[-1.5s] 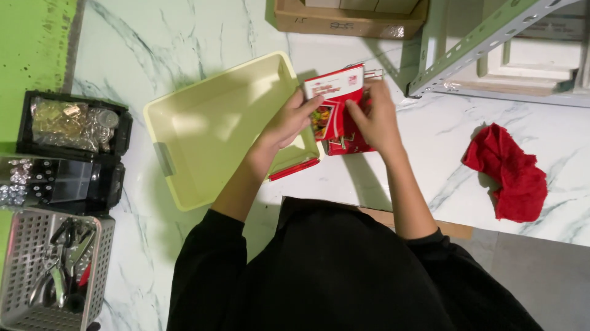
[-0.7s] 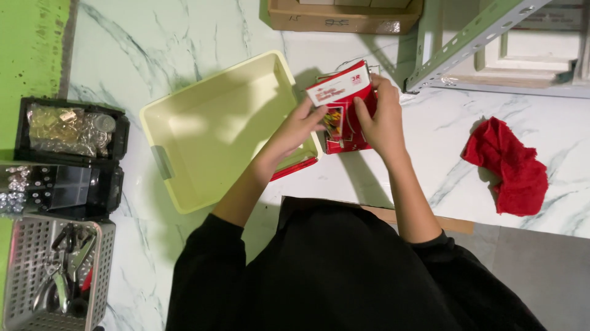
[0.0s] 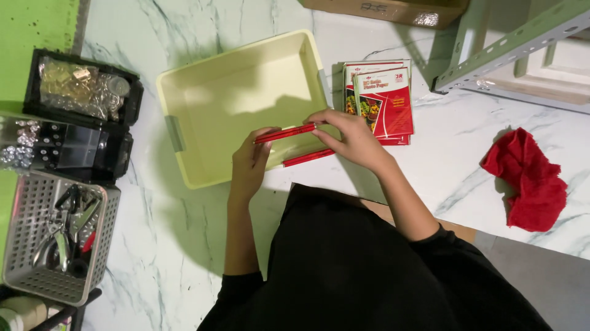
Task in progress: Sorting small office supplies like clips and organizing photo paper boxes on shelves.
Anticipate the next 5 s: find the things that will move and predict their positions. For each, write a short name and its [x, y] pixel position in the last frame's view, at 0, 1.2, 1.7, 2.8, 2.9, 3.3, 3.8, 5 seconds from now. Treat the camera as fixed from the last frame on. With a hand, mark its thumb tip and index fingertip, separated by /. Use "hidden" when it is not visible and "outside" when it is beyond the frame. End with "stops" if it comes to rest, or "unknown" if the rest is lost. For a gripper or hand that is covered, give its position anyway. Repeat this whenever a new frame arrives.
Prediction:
small red photo paper packs: [286, 134] [303, 153] [303, 152] [324, 145] [324, 145] [324, 145] [324, 145] [300, 148]
small red photo paper packs: [383, 103] [383, 103] [383, 103] [383, 103] [408, 91] [408, 85] [298, 98] [291, 126]
left hand: [270, 141]/[273, 129] [293, 167]/[297, 146] [294, 164]/[296, 144] [375, 95]/[366, 77] [374, 92]/[359, 75] [352, 88]/[349, 83] [270, 105]/[266, 93] [278, 124]/[274, 123]
right hand: [315, 133]/[313, 120] [323, 157]/[313, 141] [320, 157]/[308, 139] [408, 99]/[424, 76] [404, 102]/[421, 80] [401, 93]/[407, 79] [323, 106]/[324, 90] [325, 155]/[304, 122]

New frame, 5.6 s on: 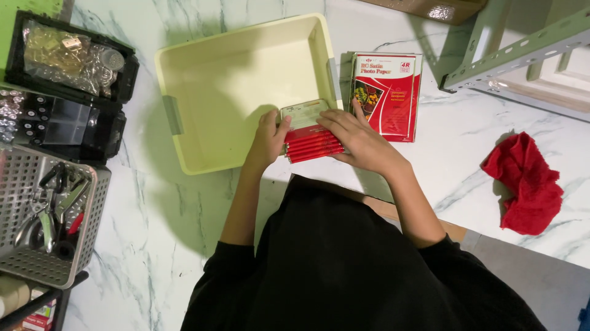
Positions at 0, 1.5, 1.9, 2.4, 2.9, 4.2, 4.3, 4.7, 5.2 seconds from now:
small red photo paper packs: [308, 126] [293, 72] [292, 75] [294, 77] [294, 74] [294, 64] stops
left hand: [286, 118]/[279, 114] [288, 87]/[264, 56] [291, 86]/[266, 58] [290, 82]/[269, 54] [289, 79]/[271, 57] [290, 81]/[261, 46] [291, 81]/[262, 46] [293, 82]/[266, 45] [283, 67]/[268, 42]
right hand: [334, 157]/[319, 119] [303, 64]/[314, 13] [306, 78]/[316, 35] [306, 65]/[315, 32] [310, 69]/[318, 28] [312, 61]/[320, 17] [313, 62]/[315, 22] [316, 63]/[314, 27] [314, 61]/[314, 35]

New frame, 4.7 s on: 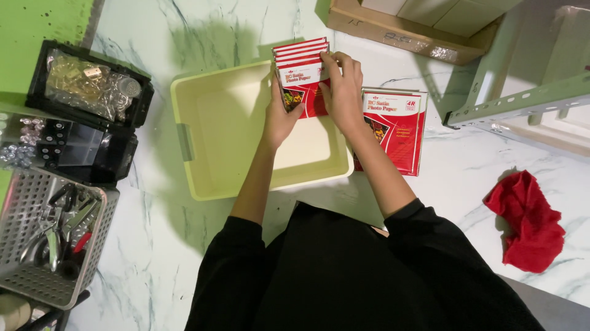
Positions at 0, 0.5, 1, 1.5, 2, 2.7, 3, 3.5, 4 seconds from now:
small red photo paper packs: [302, 86] [301, 87] [301, 90] [302, 91] [302, 89] [297, 88] [312, 70] stops
left hand: [302, 103]/[275, 68] [292, 89]/[278, 65] [294, 97]/[266, 69] [298, 102]/[274, 75] [301, 104]/[271, 75] [302, 107]/[273, 79] [329, 114]/[324, 81] [399, 180]/[369, 153] [416, 203]/[399, 167]
right hand: [325, 87]/[324, 53] [324, 85]/[324, 61] [321, 82]/[327, 58] [321, 83]/[325, 61] [324, 86]/[321, 59] [329, 113]/[337, 80] [357, 131]/[357, 90] [449, 171]/[478, 128] [485, 190]/[525, 143]

